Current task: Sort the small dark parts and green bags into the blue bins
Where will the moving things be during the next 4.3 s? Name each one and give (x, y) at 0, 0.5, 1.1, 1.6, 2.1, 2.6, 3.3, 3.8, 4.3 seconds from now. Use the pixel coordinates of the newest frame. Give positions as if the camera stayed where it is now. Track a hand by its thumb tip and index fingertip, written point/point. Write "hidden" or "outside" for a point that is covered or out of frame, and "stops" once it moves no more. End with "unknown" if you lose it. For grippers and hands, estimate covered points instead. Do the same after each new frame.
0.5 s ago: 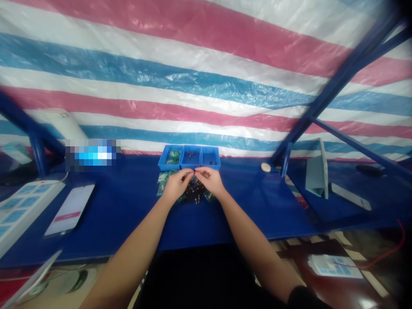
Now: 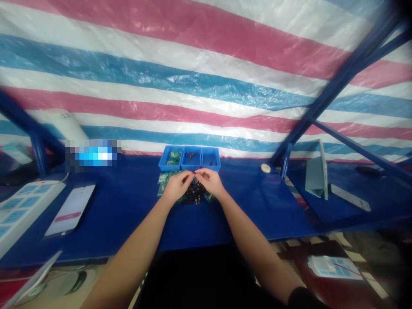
right hand: (196, 176)/(195, 173) (196, 175)/(195, 171) (196, 175)/(195, 171) (194, 177)/(194, 175) (198, 171)/(200, 159) (197, 182)/(196, 181) (199, 178)/(196, 174) (196, 175)/(195, 172) (196, 175)/(195, 171)

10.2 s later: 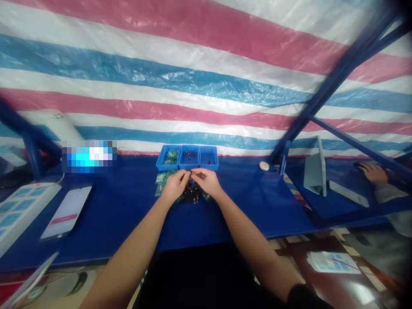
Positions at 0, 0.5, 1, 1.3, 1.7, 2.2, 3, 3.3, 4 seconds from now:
right hand: (192, 176)/(191, 171) (193, 171)/(193, 165) (201, 173)/(199, 172) (195, 183)/(195, 180) (195, 178)/(194, 178) (199, 171)/(196, 168) (195, 174)/(196, 173) stops

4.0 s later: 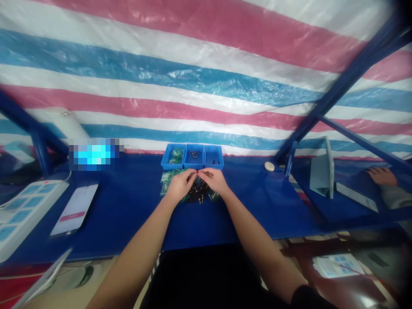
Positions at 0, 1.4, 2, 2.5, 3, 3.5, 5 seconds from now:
right hand: (199, 175)/(198, 172) (199, 176)/(198, 170) (199, 175)/(198, 169) (199, 175)/(198, 169) (199, 174)/(198, 169) (199, 175)/(198, 169) (201, 170)/(202, 158)

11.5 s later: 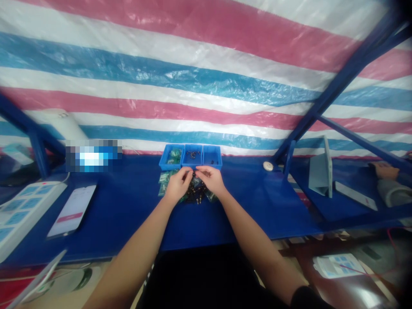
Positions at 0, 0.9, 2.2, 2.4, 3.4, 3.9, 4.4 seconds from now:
small dark part: (194, 169) (195, 169) (196, 171) (196, 170) (195, 170) (209, 164) (211, 163)
right hand: (197, 174)/(196, 168) (197, 173)/(196, 170) (199, 172)/(198, 169) (199, 172)/(198, 170) (199, 173)/(197, 169) (209, 165)/(209, 162) (214, 165)/(211, 162)

